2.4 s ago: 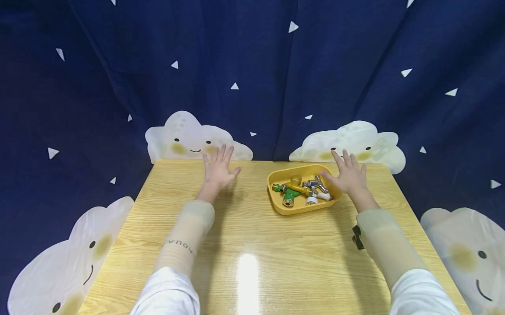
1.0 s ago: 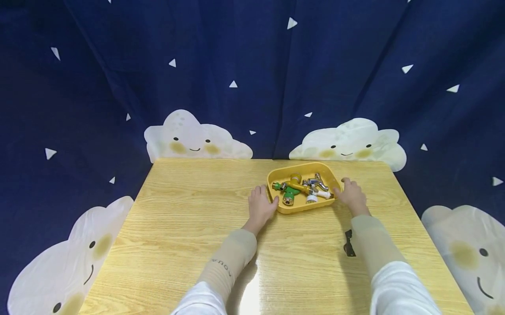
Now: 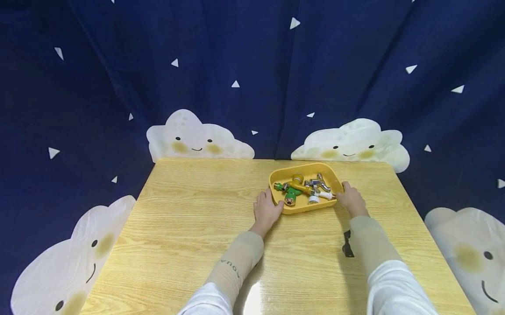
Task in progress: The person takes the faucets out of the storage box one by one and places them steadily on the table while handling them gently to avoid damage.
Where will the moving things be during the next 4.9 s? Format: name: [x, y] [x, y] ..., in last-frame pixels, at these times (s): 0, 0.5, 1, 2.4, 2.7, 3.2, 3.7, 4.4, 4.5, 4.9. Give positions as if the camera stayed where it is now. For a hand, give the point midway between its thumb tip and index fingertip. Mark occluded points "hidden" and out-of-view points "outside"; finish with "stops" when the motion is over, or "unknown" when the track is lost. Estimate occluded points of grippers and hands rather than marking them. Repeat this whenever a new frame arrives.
yellow plastic storage box: [306, 188] [305, 188] [303, 189] [289, 194] [284, 195] [277, 197] [268, 198] [255, 201] [254, 201] [247, 202]
chrome faucet: [318, 182] [317, 182] [316, 184] [304, 191] [300, 192] [293, 195] [285, 196] [273, 199] [271, 199] [266, 200]
white faucet: [320, 195] [319, 196] [317, 197] [303, 204] [298, 205] [290, 207] [281, 209] [269, 212] [268, 212] [260, 212]
left hand: [278, 195] [277, 194] [274, 195] [258, 196] [253, 196] [245, 197] [236, 199] [223, 201] [222, 201] [214, 202]
right hand: [343, 188] [343, 188] [340, 191] [326, 199] [321, 204] [314, 206] [304, 208] [291, 211] [289, 211] [282, 212]

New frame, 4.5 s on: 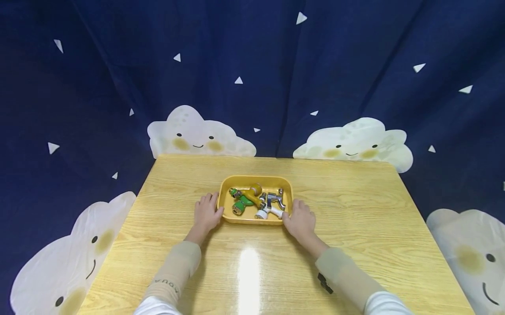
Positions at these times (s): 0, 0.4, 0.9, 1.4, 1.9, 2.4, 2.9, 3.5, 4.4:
yellow plastic storage box: [255, 199] [248, 200] [242, 201] stops
chrome faucet: [273, 198] [267, 199] [261, 199] [258, 199] stops
white faucet: [269, 211] [262, 211] [256, 211] [253, 212] [248, 212] stops
left hand: [223, 199] [215, 199] [209, 200] stops
right hand: [291, 210] [284, 211] [276, 211] [273, 211] [273, 212] [273, 212] [276, 200] [263, 189] [257, 191]

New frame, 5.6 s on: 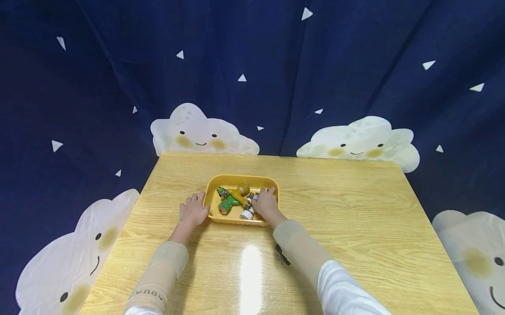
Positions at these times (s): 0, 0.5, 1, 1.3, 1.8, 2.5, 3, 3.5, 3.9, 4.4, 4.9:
chrome faucet: [255, 197] [255, 197] [254, 197] [254, 196] [254, 194] [255, 191] [261, 185] [268, 179] [277, 175] [287, 176] [293, 180]
right hand: [260, 195] [259, 198] [258, 197] [256, 196] [253, 199] [254, 195] [259, 190] [266, 186] [275, 181] [283, 181] [291, 185]

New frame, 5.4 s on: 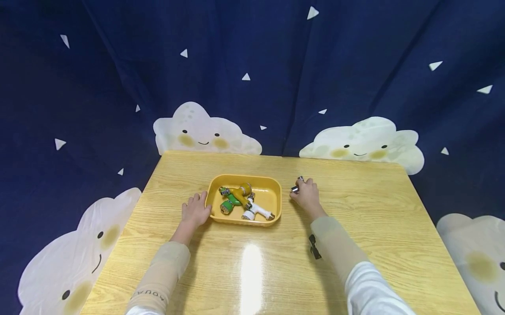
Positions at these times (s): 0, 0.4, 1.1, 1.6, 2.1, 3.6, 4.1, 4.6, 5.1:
right hand: [296, 190] [297, 191] [297, 190] [298, 189] [298, 185] [250, 194] [249, 199] [250, 205] [251, 207]

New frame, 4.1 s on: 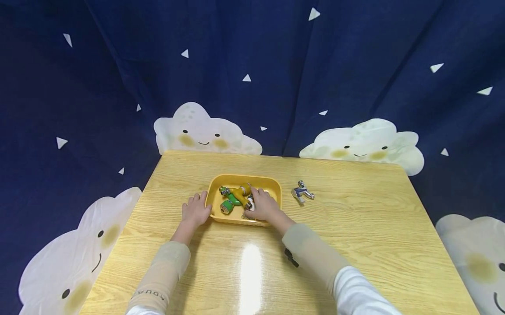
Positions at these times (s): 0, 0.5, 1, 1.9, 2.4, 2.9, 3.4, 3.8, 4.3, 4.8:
white faucet: [252, 206] [251, 207] [251, 208] [252, 207] [253, 206] [253, 205] [253, 202] [255, 194] [264, 183] [279, 176]
right hand: [249, 199] [250, 206] [251, 207] [251, 208] [252, 210] [254, 212] [254, 208] [255, 196] [263, 187] [277, 179]

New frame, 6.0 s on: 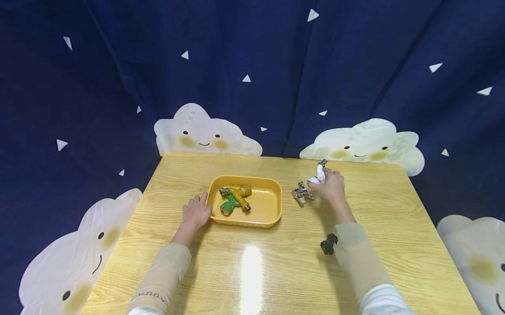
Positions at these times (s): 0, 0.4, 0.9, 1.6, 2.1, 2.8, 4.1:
white faucet: [320, 174] [331, 180] [336, 190] [337, 193] [336, 193] [336, 194] [342, 198]
right hand: [318, 176] [329, 182] [335, 191] [336, 195] [336, 194] [333, 199] [309, 176]

